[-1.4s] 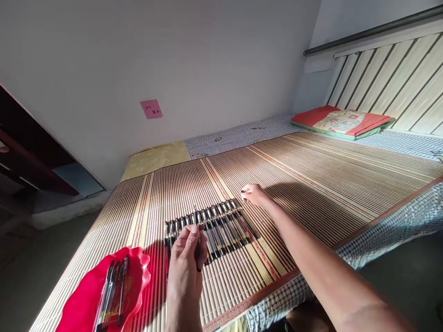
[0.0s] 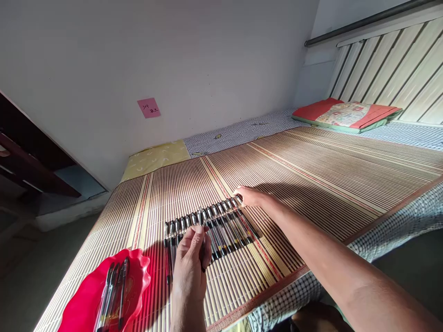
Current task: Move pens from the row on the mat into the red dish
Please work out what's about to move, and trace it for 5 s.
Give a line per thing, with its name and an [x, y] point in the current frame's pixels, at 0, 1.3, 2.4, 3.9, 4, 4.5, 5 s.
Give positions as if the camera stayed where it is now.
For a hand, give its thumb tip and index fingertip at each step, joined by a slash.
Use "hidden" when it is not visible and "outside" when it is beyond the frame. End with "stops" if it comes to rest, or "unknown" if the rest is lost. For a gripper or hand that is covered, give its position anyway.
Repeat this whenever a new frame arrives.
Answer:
clear pen with black grip: [202, 242] [205, 242] [205, 239] [219, 258] [220, 258] [208, 246] [209, 252]
thin pen refill: hidden hidden hidden hidden hidden [247, 203] [220, 221]
left hand: [202, 225]/[204, 237] [208, 225]/[210, 233] [210, 228]/[210, 229] [219, 232]/[231, 243] [219, 232]/[232, 242] [217, 230]/[221, 241] [218, 231]/[216, 242]
right hand: [243, 207]/[232, 196] [244, 207]/[233, 198] [207, 213]/[211, 217] [221, 216]/[217, 219] [220, 217]/[216, 219] [253, 185]/[255, 184] [223, 204]/[218, 203]

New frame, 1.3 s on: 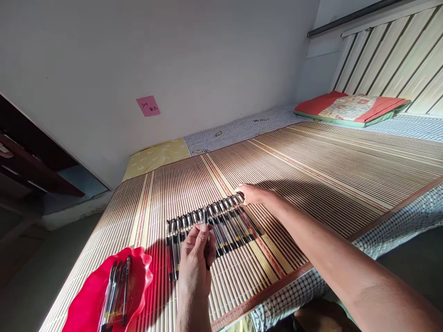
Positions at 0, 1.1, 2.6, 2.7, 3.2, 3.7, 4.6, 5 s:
clear pen with black grip: [206, 240] [206, 238] [221, 256] [221, 256] [209, 244] [210, 250] [215, 227] [257, 219]
thin pen refill: hidden hidden hidden hidden [249, 200] [221, 219] [217, 223] [259, 218]
left hand: [209, 223]/[211, 230] [211, 226]/[211, 227] [220, 230]/[233, 241] [220, 230]/[233, 240] [218, 228]/[222, 239] [219, 229]/[217, 240] [193, 220]/[206, 213] [197, 224]/[204, 221]
right hand: [246, 204]/[234, 196] [208, 211]/[211, 215] [221, 213]/[218, 217] [220, 215]/[217, 216] [254, 182]/[256, 181] [224, 202]/[219, 201] [220, 218]/[223, 221] [252, 208]/[256, 213]

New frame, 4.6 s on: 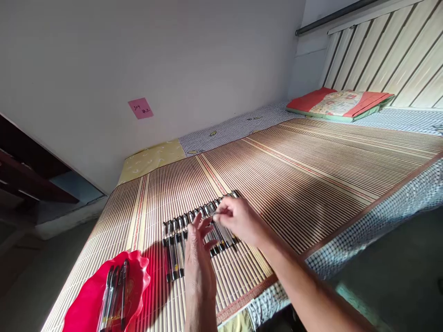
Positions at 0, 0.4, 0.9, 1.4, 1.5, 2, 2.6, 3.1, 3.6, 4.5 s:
clear pen with black grip: [210, 227] [252, 216] [252, 218] stops
thin pen refill: [212, 222] [254, 215] [254, 217] stops
left hand: [188, 221]/[201, 214] [192, 225]/[199, 221] [182, 228]/[188, 224] [180, 229]/[185, 225] [180, 229]/[185, 225] [180, 229]/[185, 225] [180, 229]/[186, 225] [183, 228]/[189, 225] stops
right hand: [214, 217]/[218, 220] [247, 206]/[251, 211] [247, 203]/[249, 209] [255, 207]/[253, 212] [259, 209]/[254, 211] [253, 210]/[248, 211] [254, 210]/[250, 214] [247, 211]/[248, 209] [246, 210]/[249, 212] [252, 210]/[251, 214]

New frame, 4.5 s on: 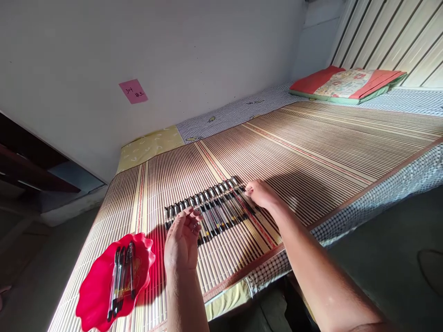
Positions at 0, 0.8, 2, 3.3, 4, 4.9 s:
clear pen with black grip: hidden hidden hidden hidden [205, 214] [200, 222]
clear and black pen cap: hidden hidden hidden hidden [208, 194] [258, 164]
right hand: [250, 195]/[249, 198] [247, 194]/[247, 197] [252, 194]/[247, 196] [252, 178]/[251, 179] [226, 187]/[222, 192] [252, 164]/[255, 164]

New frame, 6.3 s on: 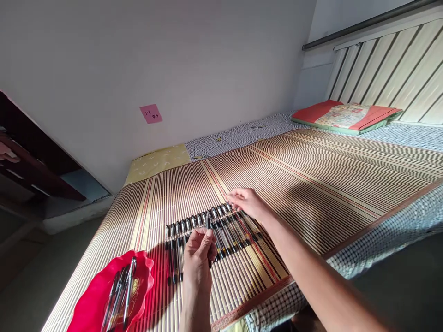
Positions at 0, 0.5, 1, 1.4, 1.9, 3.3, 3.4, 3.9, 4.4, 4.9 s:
clear pen with black grip: [208, 240] [208, 238] [213, 252] [216, 256] [216, 254] [205, 244] [212, 240] [219, 230] [256, 221] [258, 221]
thin pen refill: hidden hidden hidden hidden hidden [208, 238] [213, 237] [220, 227] [259, 220] [261, 220]
left hand: [211, 229]/[208, 235] [216, 229]/[215, 237] [216, 231]/[218, 243] [219, 233]/[222, 245] [219, 232]/[221, 242] [199, 228]/[204, 232] [199, 227]/[205, 231] [197, 226]/[206, 219] [204, 229]/[208, 228] [207, 230]/[209, 230]
right hand: [232, 195]/[231, 198] [207, 216]/[212, 221] [210, 218]/[213, 223] [211, 219]/[212, 225] [214, 218]/[213, 223] [203, 216]/[206, 219] [206, 214]/[208, 217] [223, 220]/[227, 225] [254, 215]/[261, 218] [256, 212]/[260, 217]

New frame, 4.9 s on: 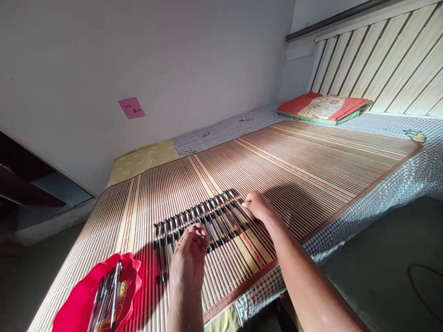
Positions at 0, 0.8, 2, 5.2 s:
left hand: [194, 227]/[197, 226] [197, 226]/[200, 226] [196, 228]/[199, 226] outside
right hand: [244, 205]/[248, 209] [258, 205]/[252, 207] [249, 206]/[246, 210] [248, 182]/[250, 181]

